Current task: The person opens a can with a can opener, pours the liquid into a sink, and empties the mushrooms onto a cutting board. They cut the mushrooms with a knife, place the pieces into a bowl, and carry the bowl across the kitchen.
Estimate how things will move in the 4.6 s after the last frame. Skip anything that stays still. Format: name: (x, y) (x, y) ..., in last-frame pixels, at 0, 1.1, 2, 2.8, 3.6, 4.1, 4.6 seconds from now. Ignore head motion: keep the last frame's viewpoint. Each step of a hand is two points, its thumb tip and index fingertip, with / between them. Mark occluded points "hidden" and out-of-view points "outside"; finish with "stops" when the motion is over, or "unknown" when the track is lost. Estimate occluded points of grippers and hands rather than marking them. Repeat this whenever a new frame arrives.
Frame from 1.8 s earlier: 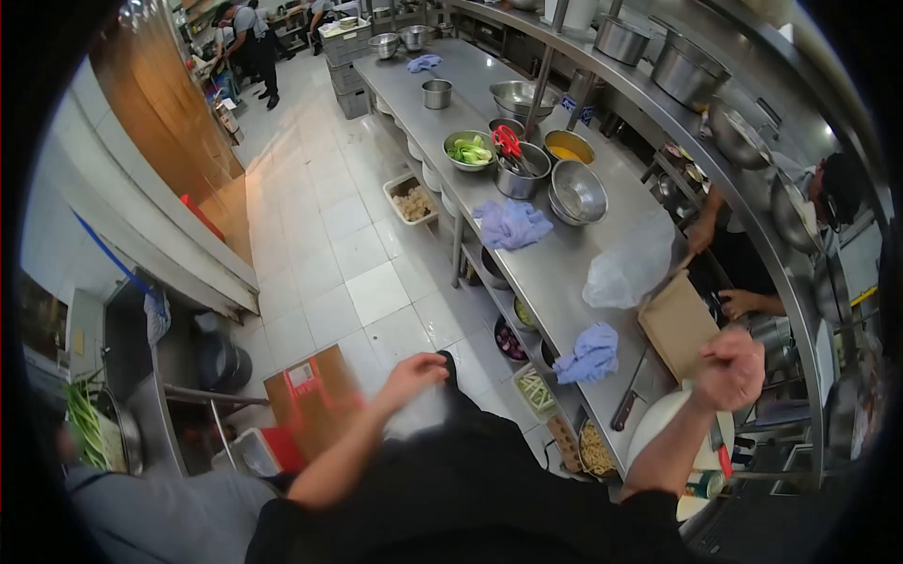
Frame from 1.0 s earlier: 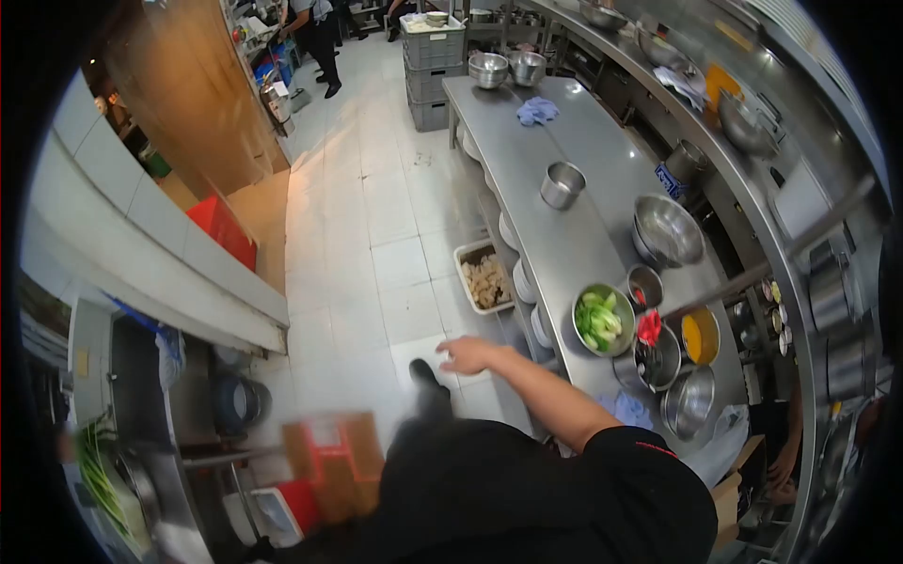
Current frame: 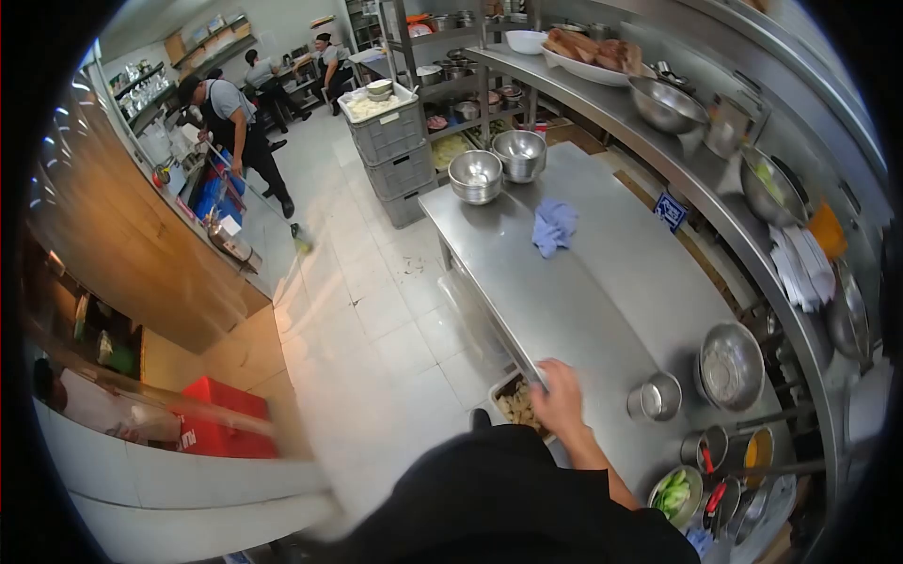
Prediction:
metal can opener: hidden hidden hidden hidden (722, 503) (743, 527) outside
left hand: (385, 517)/(383, 516) (390, 319)/(393, 318) (483, 436)/(482, 435) (553, 506)/(549, 503) (532, 557)/(526, 553) outside/(536, 558) outside
right hand: (537, 383)/(541, 360) (461, 385)/(479, 377) (686, 551)/(722, 559) (736, 512)/(740, 506) (716, 511)/(726, 497) (753, 525)/(757, 515) outside

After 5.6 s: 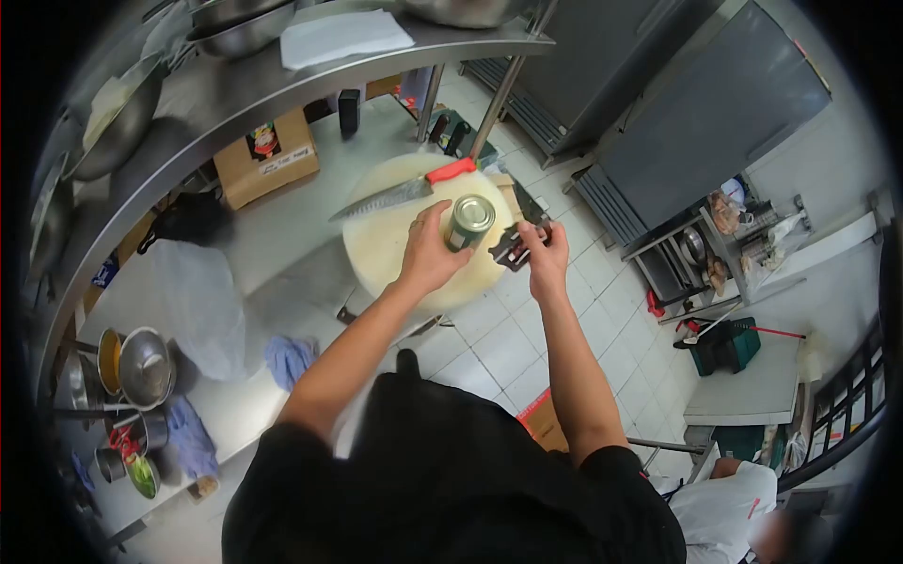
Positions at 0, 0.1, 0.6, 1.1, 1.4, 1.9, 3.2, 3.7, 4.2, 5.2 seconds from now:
metal can opener: (516, 245) (514, 218) (511, 204) (509, 191) (507, 198) (504, 201) (501, 196) (502, 203) (498, 198) (498, 195)
left hand: (468, 247)/(446, 201) (477, 239)/(451, 178) (485, 230)/(469, 194) (489, 222)/(463, 189) (490, 226)/(462, 194) (489, 227)/(460, 198) (484, 233)/(466, 196) (488, 229)/(462, 199) (487, 234)/(470, 198) (491, 231)/(470, 196)
right hand: (521, 220)/(532, 225) (508, 201)/(530, 201) (494, 205)/(518, 191) (494, 194)/(518, 183) (492, 199)/(513, 187) (492, 200)/(510, 185) (491, 200)/(501, 179) (493, 213)/(507, 190) (494, 208)/(501, 185) (493, 206)/(504, 184)

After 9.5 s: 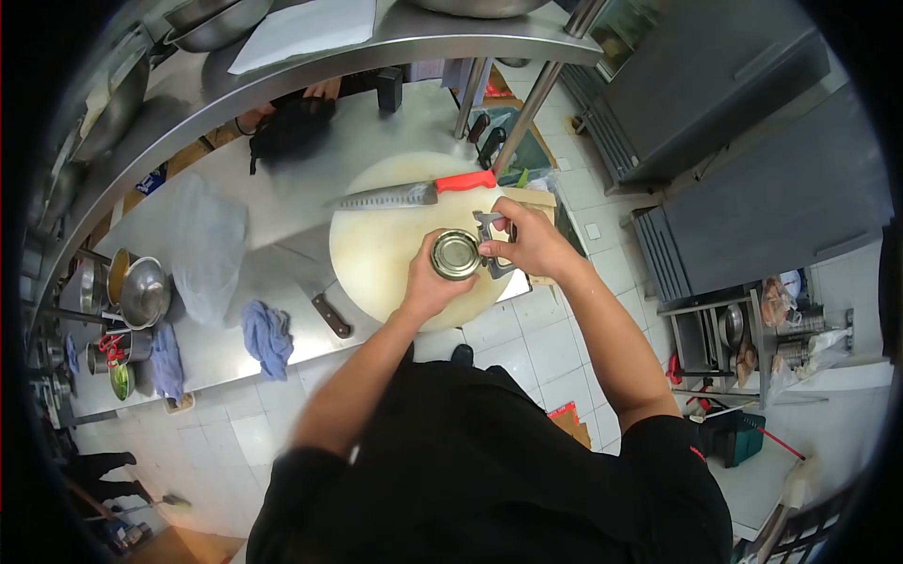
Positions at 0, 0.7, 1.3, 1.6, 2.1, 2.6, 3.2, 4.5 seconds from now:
green-labelled mushroom can: (456, 255) (456, 256) (456, 257) (456, 257) (456, 257) (457, 257) (433, 265) (422, 282)
metal can opener: (494, 243) (485, 248) (481, 247) (493, 246) (487, 254) (487, 256) (493, 217) hidden
left hand: (474, 274)/(450, 230) (471, 274)/(455, 230) (466, 279)/(462, 237) (470, 278)/(458, 236) (470, 275)/(457, 233) (471, 273)/(454, 232) (456, 291)/(410, 234) (349, 462)/(334, 457)
right hand: (484, 246)/(502, 220) (481, 256)/(496, 232) (480, 256)/(492, 230) (478, 251)/(497, 229) (478, 262)/(499, 240) (478, 257)/(503, 238) (495, 196)/(501, 192) (403, 279)/(452, 236)

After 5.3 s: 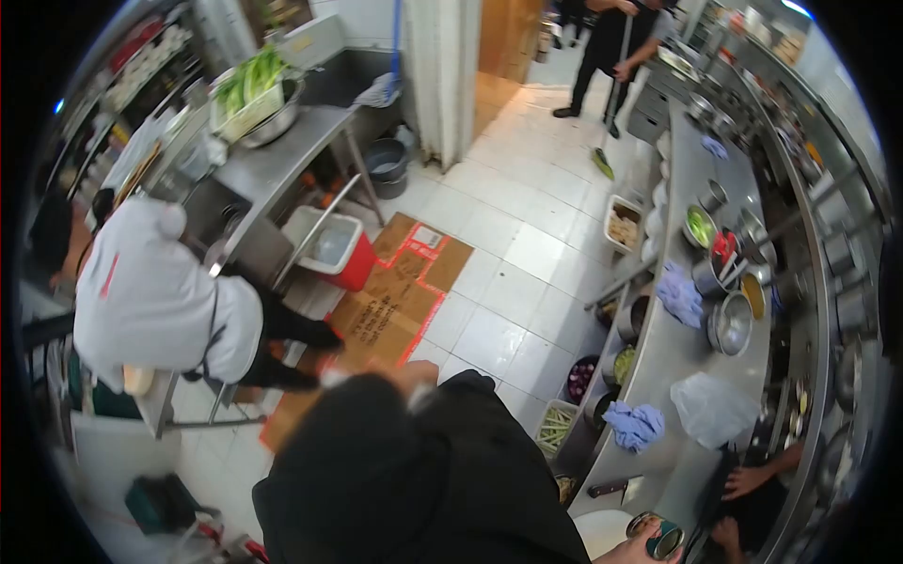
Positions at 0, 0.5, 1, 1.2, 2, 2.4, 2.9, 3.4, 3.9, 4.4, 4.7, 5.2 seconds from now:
green-labelled mushroom can: (655, 536) (636, 416) (474, 258) (411, 209) (299, 117) (294, 108) (271, 97) (251, 68) (251, 52) (245, 59) (238, 68) (219, 102)
left hand: (434, 388)/(427, 377) (377, 404)/(373, 398) (330, 361)/(324, 358) (314, 355)/(309, 351) (320, 321)/(311, 327) (314, 237)/(305, 248) (317, 296)/(314, 303) (307, 277)/(309, 287) (341, 255)/(345, 263) (364, 243)/(367, 248) (360, 233)/(364, 237) (369, 264)/(363, 279)
right hand: (658, 518)/(680, 545) (628, 400)/(666, 409) (459, 250)/(496, 237) (400, 208)/(430, 185) (290, 130)/(300, 106) (287, 120)/(294, 100) (264, 107)/(270, 89) (244, 75)/(250, 58) (244, 58)/(248, 44) (238, 65)/(241, 51) (233, 75)/(235, 61) (216, 110)/(212, 94)

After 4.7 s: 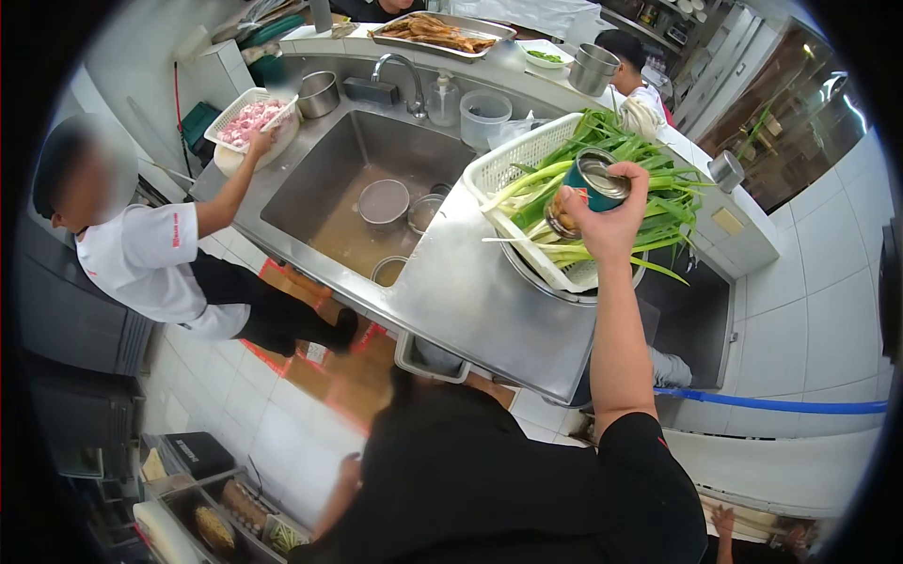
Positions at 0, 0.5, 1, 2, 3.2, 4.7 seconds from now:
green-labelled mushroom can: (587, 190) (462, 196) (375, 209) (352, 198) (352, 227) (172, 495)
left hand: (364, 452)/(368, 449) (349, 448)/(340, 437) (335, 462)/(339, 463) (430, 511)/(425, 501) (404, 510)/(414, 515) (222, 524)/(218, 529)
right hand: (563, 186)/(609, 165) (440, 198)/(482, 159) (359, 216)/(379, 174) (369, 192)/(362, 186) (346, 243)/(347, 226) (176, 503)/(159, 489)

